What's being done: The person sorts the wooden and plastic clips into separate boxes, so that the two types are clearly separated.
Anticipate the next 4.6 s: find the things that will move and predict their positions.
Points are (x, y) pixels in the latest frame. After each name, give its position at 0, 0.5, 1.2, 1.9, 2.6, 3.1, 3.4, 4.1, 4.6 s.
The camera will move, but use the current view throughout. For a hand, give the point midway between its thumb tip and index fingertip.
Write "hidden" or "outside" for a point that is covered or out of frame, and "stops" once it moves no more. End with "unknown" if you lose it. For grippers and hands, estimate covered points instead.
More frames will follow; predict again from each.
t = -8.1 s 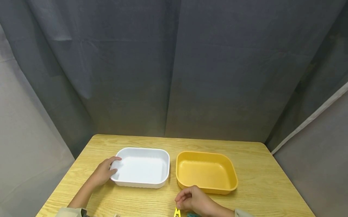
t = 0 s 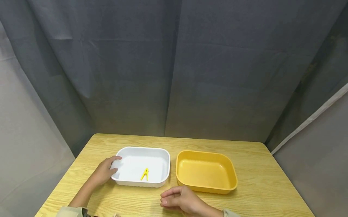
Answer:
yellow plastic clip: hidden hidden hidden hidden hidden hidden hidden (170, 195) (163, 181)
right hand: (168, 196) (176, 205) (180, 214) unknown

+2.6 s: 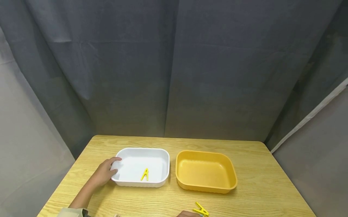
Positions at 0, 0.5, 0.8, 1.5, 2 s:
yellow plastic clip: hidden hidden hidden (170, 194) (163, 181)
right hand: outside outside (178, 214) (174, 192) (167, 180)

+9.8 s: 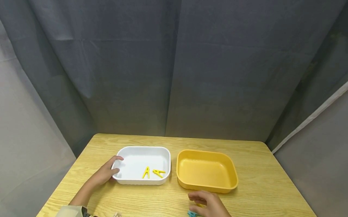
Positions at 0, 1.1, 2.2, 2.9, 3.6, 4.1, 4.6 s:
right hand: (193, 200) (194, 207) (194, 209) (195, 205) (189, 195) (180, 185) (171, 177)

